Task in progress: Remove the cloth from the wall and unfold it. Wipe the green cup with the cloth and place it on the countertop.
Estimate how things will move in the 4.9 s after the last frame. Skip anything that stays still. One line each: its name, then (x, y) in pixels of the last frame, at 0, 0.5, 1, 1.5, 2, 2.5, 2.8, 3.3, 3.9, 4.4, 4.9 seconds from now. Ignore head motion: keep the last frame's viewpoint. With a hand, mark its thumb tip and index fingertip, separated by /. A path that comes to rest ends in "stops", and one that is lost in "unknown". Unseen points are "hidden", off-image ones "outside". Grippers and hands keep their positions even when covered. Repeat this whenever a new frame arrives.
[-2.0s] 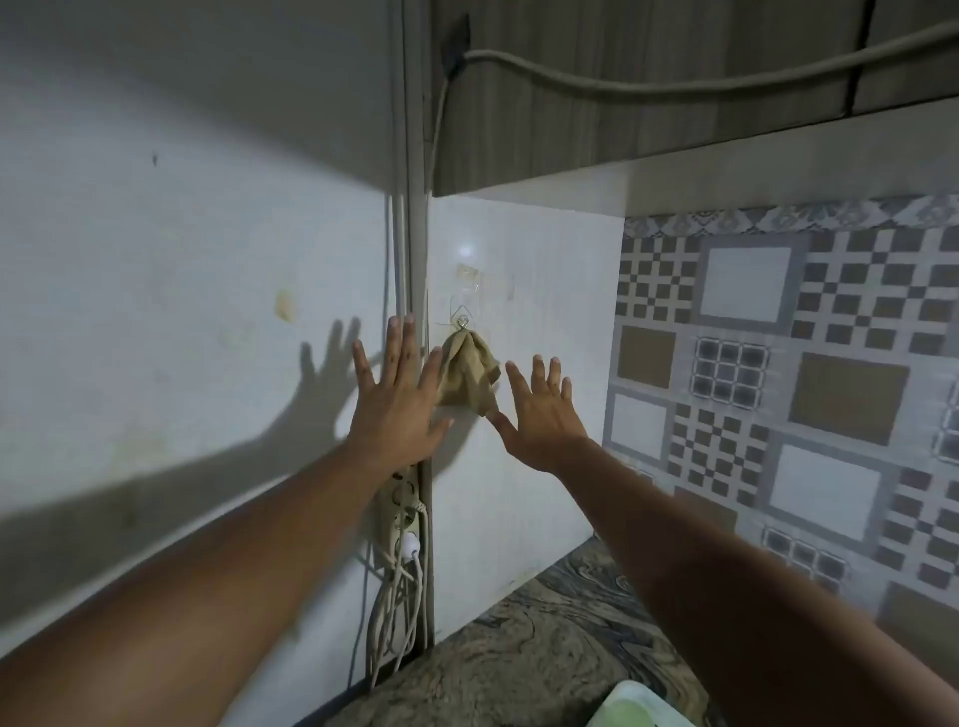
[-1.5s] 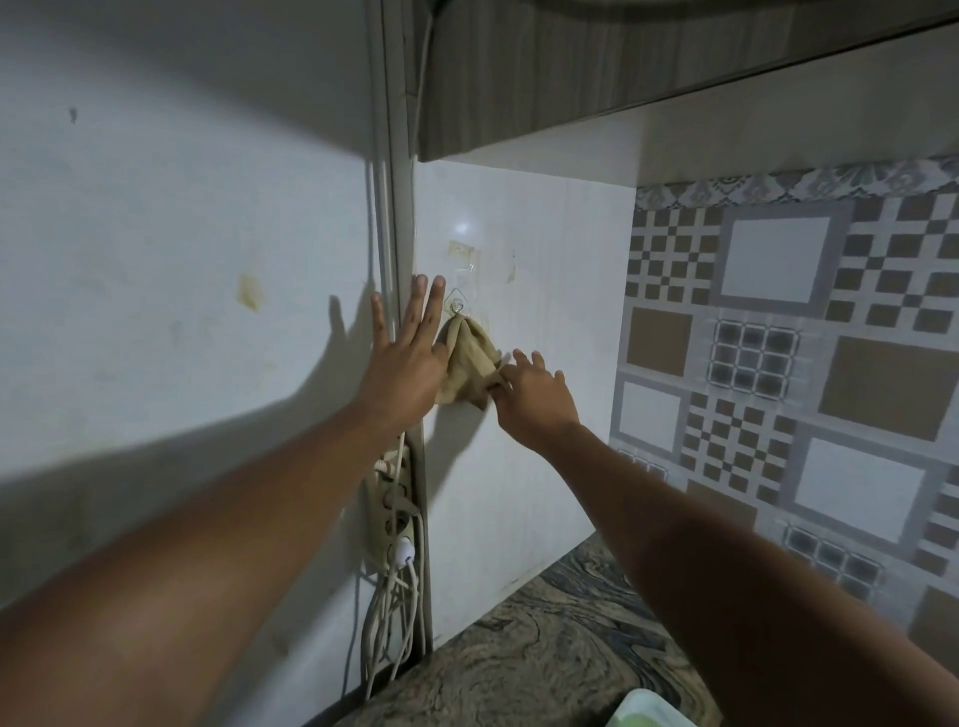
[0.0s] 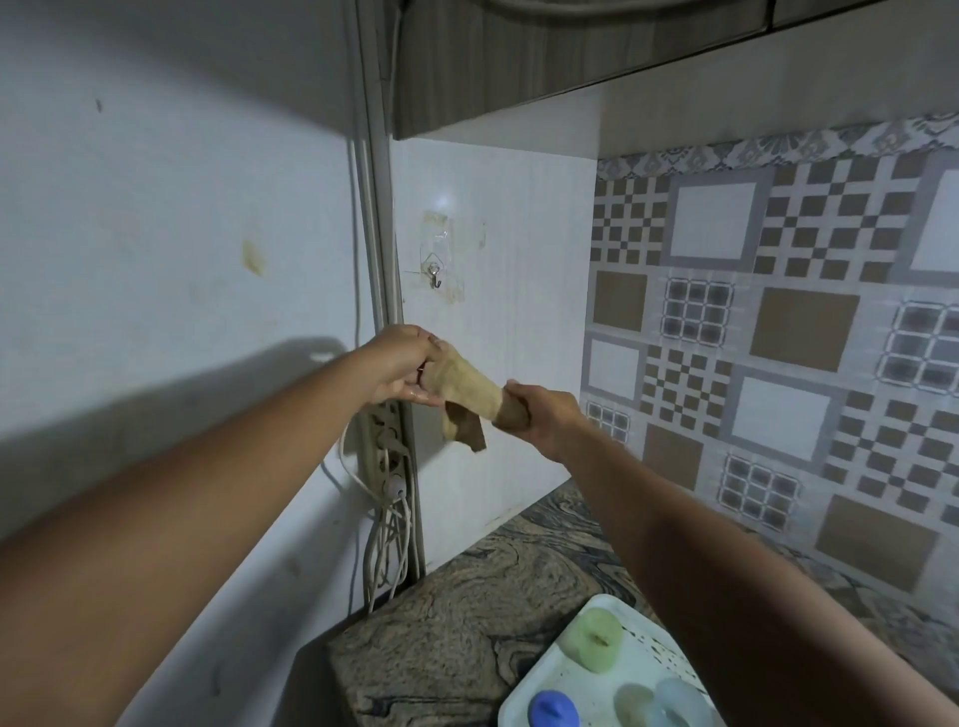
tan cloth: (465, 393) (471, 430) (489, 489) (493, 545) (554, 541) (599, 550) (641, 547) (667, 563) (669, 600) (657, 564) (658, 548)
translucent green cup: (595, 637) (595, 637) (595, 637) (595, 637) (595, 637) (595, 637) (595, 637) (595, 637) (598, 637) (625, 565) (619, 543)
left hand: (442, 360)/(444, 356) (447, 421)/(445, 426) (455, 452)/(451, 447) (465, 505)/(479, 482) (524, 526)/(519, 500) (587, 543)/(584, 534) (614, 556)/(617, 539) (643, 606)/(629, 564) (593, 642)/(595, 638) (634, 558)/(623, 533) (643, 587)/(625, 515)
right hand: (505, 385)/(503, 399) (505, 401)/(509, 402) (514, 463)/(523, 452) (554, 534)/(541, 507) (601, 532)/(584, 501) (647, 532)/(656, 543) (695, 521)/(629, 553) (686, 564)/(662, 567) (670, 580)/(655, 580) (665, 544)/(638, 539) (662, 518)/(634, 535)

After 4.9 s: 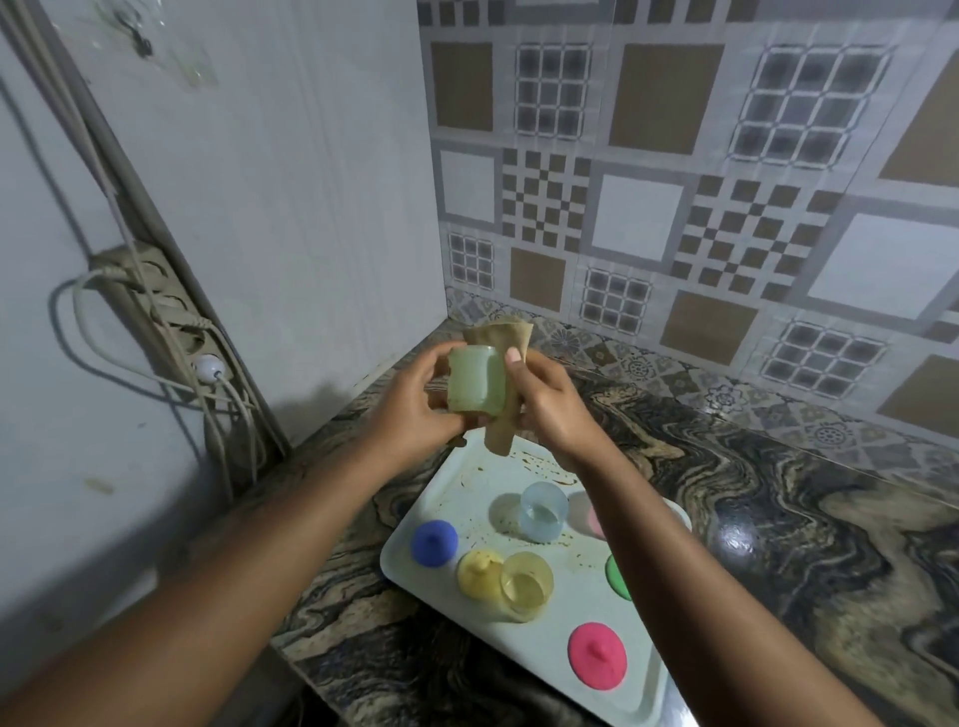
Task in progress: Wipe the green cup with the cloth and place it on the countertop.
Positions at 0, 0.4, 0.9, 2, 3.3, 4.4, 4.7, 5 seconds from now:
tan cloth: (506, 378) (485, 393) (536, 406) (503, 457) (464, 451) (449, 399) (457, 429) (502, 473)
translucent green cup: (475, 379) (461, 392) (449, 401) (424, 404) (437, 408) (431, 414) (424, 391) (417, 410)
left hand: (493, 420)/(473, 350) (488, 416)/(460, 364) (462, 437)/(436, 353) (432, 444)/(411, 373) (445, 461)/(423, 388) (439, 441)/(427, 389) (430, 446)/(420, 374) (430, 452)/(404, 369)
right hand: (510, 345)/(485, 369) (490, 402)/(468, 380) (563, 383)/(535, 408) (517, 428)/(518, 473) (493, 469)/(486, 487) (468, 421)/(450, 424) (483, 446)/(474, 453) (525, 441)/(519, 487)

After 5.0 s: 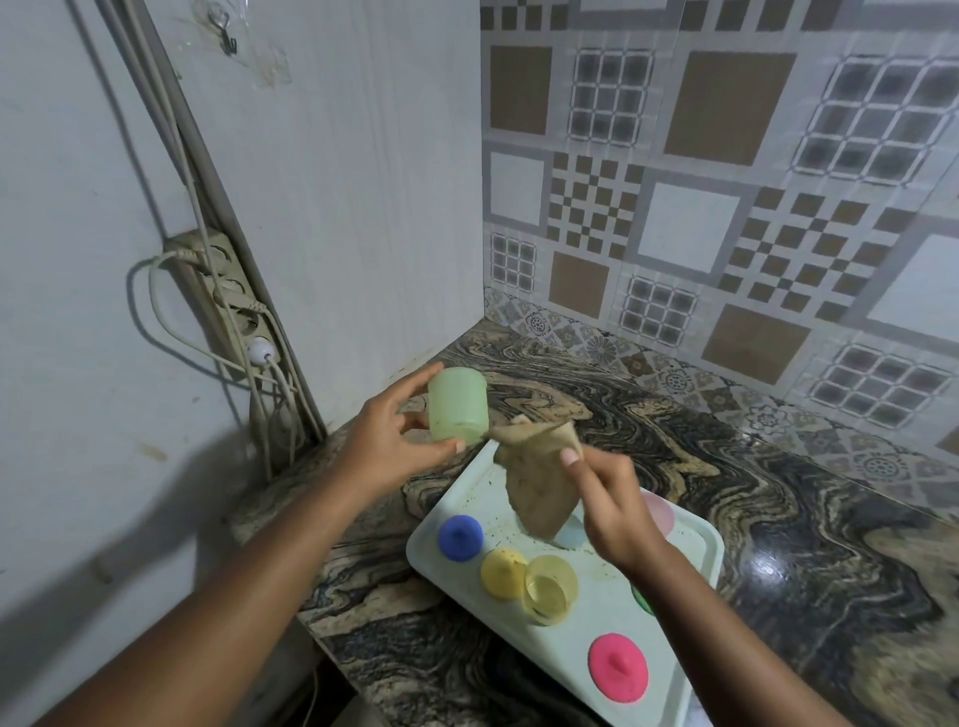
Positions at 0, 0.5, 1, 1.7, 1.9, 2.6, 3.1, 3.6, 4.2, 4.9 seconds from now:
tan cloth: (538, 474) (508, 386) (485, 425) (536, 385) (480, 383) (529, 470) (515, 362) (489, 404) (568, 371) (479, 418)
translucent green cup: (457, 405) (485, 413) (455, 383) (481, 405) (470, 414) (458, 389) (493, 407) (458, 397) (464, 387) (462, 381)
left hand: (467, 447)/(446, 363) (480, 453)/(472, 388) (461, 439)/(439, 371) (476, 449)/(457, 367) (481, 444)/(467, 373) (460, 431)/(439, 343) (488, 451)/(476, 365) (468, 436)/(448, 362) (459, 434)/(437, 349) (459, 439)/(441, 352)
right hand: (563, 443)/(555, 488) (514, 383)/(487, 386) (504, 439)/(478, 421) (544, 374)/(516, 390) (492, 412)/(467, 401) (559, 441)/(536, 482) (529, 372)/(499, 380) (514, 437)/(485, 408) (594, 362)/(572, 403) (511, 444)/(495, 460)

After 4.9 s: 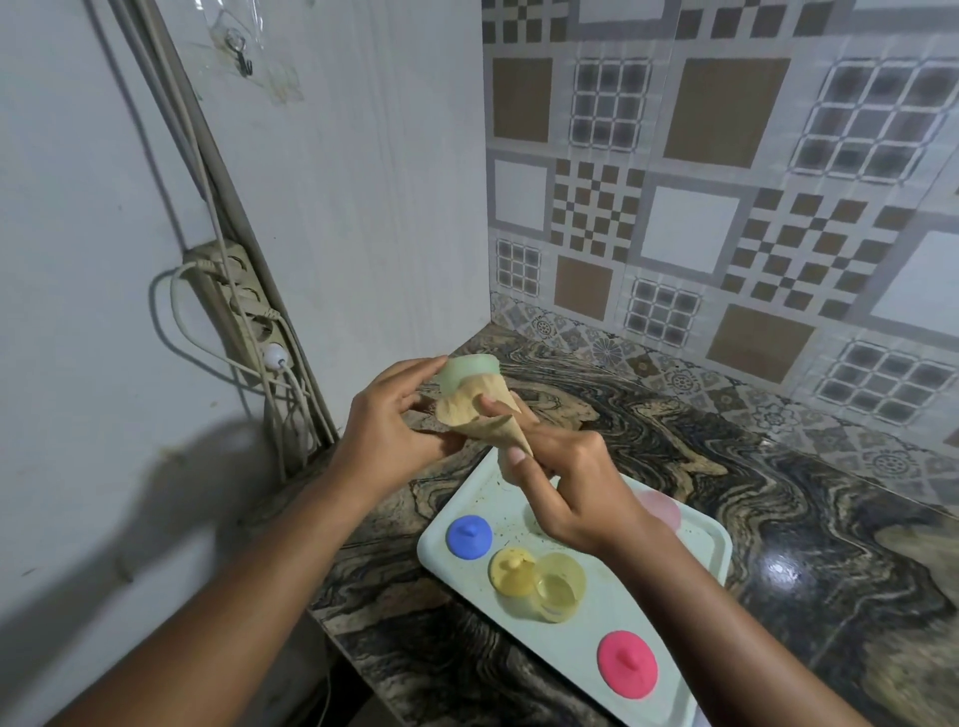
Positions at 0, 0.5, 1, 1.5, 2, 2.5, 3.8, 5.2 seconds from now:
tan cloth: (485, 415) (558, 461) (545, 454) (537, 388) (502, 418) (551, 371) (492, 397) (547, 442)
translucent green cup: (469, 381) (453, 392) (481, 402) (482, 398) (467, 367) (472, 378) (463, 370) (487, 404)
left hand: (466, 436)/(448, 353) (443, 431)/(434, 354) (470, 442)/(455, 358) (484, 439)/(464, 354) (470, 422)/(451, 342) (472, 422)/(450, 332) (470, 421)/(454, 340) (472, 442)/(474, 364)
right hand: (516, 440)/(502, 456) (586, 410)/(575, 444) (553, 386)/(551, 429) (541, 368)/(517, 392) (530, 427)/(499, 441) (562, 383)/(540, 409) (517, 433)/(483, 417) (555, 386)/(546, 433)

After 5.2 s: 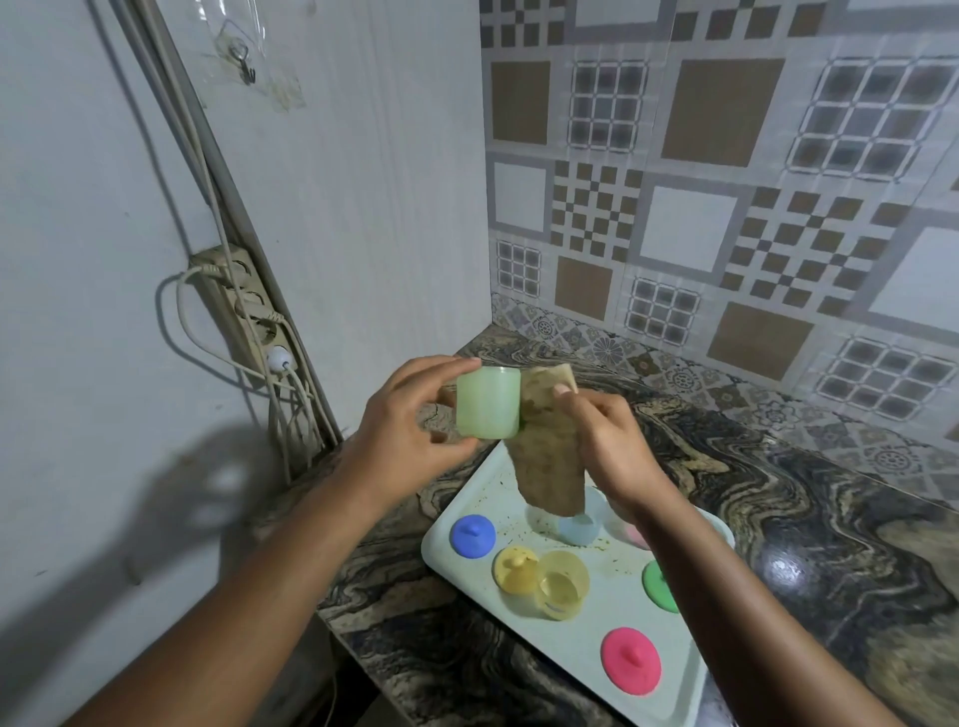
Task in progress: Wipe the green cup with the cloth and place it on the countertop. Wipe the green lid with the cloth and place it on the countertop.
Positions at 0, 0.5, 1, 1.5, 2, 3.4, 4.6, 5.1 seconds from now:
tan cloth: (548, 439) (531, 424) (521, 401) (518, 410) (537, 378) (723, 604) (538, 416) (578, 452)
translucent green cup: (489, 402) (496, 396) (499, 382) (495, 403) (492, 398) stops
green lid: (659, 585) (659, 585) (659, 585) (659, 585) (659, 585) (699, 599) (520, 436) (518, 444)
left hand: (474, 440)/(476, 363) (472, 380)/(473, 377) (476, 384)/(488, 386) (472, 401)/(485, 407) (497, 377)/(496, 361) (667, 571)/(677, 561) (517, 436)/(523, 425) (500, 434)/(504, 423)
right hand: (555, 384)/(547, 430) (528, 376)/(541, 420) (513, 357)/(516, 380) (517, 369)/(520, 397) (537, 339)/(540, 370) (724, 546)/(738, 601) (539, 445)/(534, 410) (581, 429)/(595, 476)

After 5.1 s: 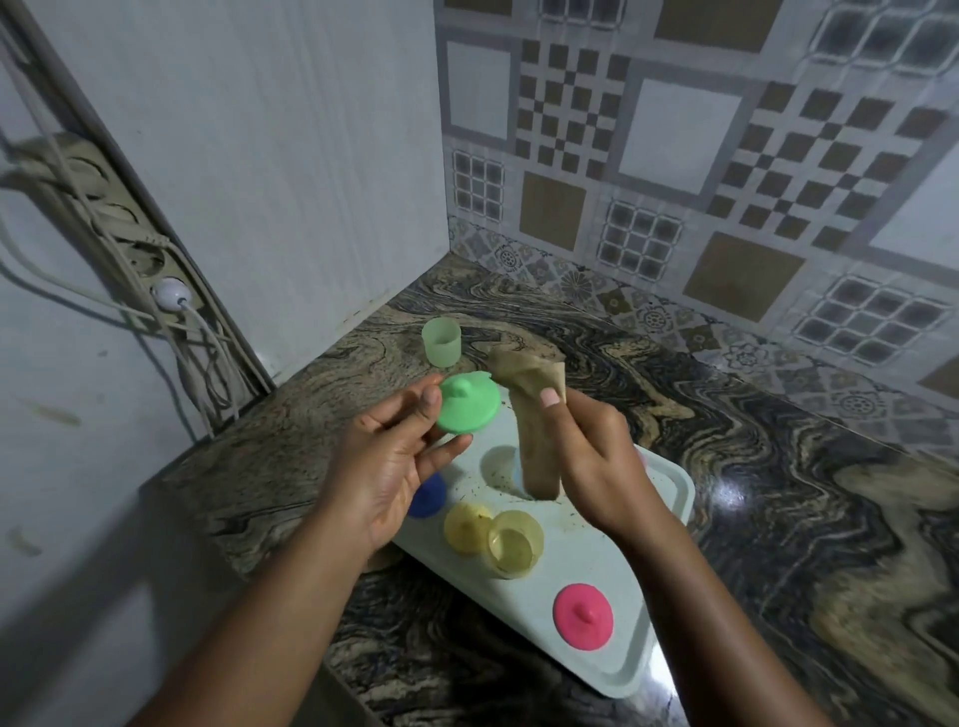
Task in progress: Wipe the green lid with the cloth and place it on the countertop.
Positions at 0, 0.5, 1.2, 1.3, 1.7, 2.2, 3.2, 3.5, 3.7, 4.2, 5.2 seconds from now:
tan cloth: (535, 415) (483, 403) (502, 453) (487, 471) (487, 427) (484, 478) (487, 497) (522, 456) (480, 441) (486, 508) (508, 502)
green lid: (466, 402) (450, 406) (453, 424) (450, 424) (456, 445) (458, 427) (448, 433) (452, 441) (451, 455) (451, 444) (453, 453)
left hand: (441, 394)/(449, 377) (445, 423)/(445, 386) (450, 443)/(436, 388) (446, 436)/(439, 396) (435, 437)/(444, 408) (436, 422)/(440, 395) (418, 431)/(426, 408) (438, 451)/(423, 410) (437, 458)/(438, 415) (416, 440)/(424, 416) (422, 453)/(430, 425)
right hand: (539, 388)/(554, 442) (486, 453)/(481, 392) (516, 423)/(509, 495) (512, 430)/(513, 499) (493, 454)/(477, 410) (508, 435)/(509, 498) (515, 462)/(510, 529) (526, 469)/(490, 469) (489, 484)/(478, 429) (519, 471)/(504, 526) (528, 453)/(523, 509)

